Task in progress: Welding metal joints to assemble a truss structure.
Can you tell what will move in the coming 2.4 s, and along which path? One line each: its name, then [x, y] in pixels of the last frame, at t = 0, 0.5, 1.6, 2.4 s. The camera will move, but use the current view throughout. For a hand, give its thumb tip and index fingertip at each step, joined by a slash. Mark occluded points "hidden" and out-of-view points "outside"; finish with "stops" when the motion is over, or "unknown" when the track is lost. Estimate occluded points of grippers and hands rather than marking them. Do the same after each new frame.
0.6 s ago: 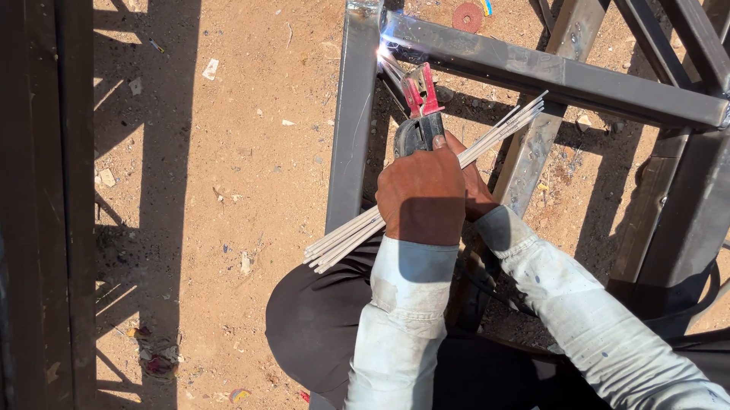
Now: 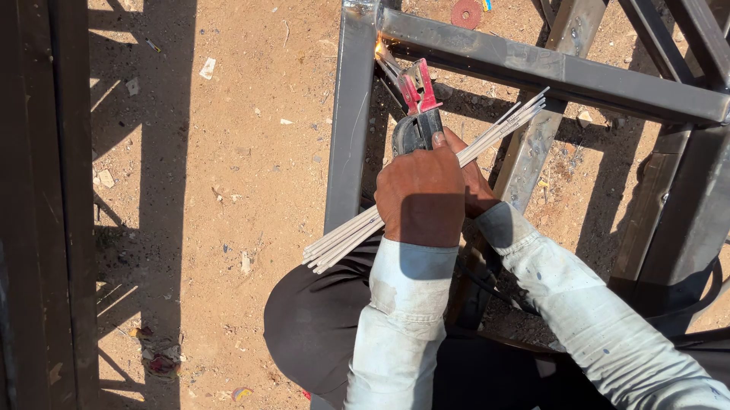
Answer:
left hand: [444, 156]/[436, 173] [446, 152]/[437, 175] [445, 157]/[437, 171] [438, 169]/[432, 179]

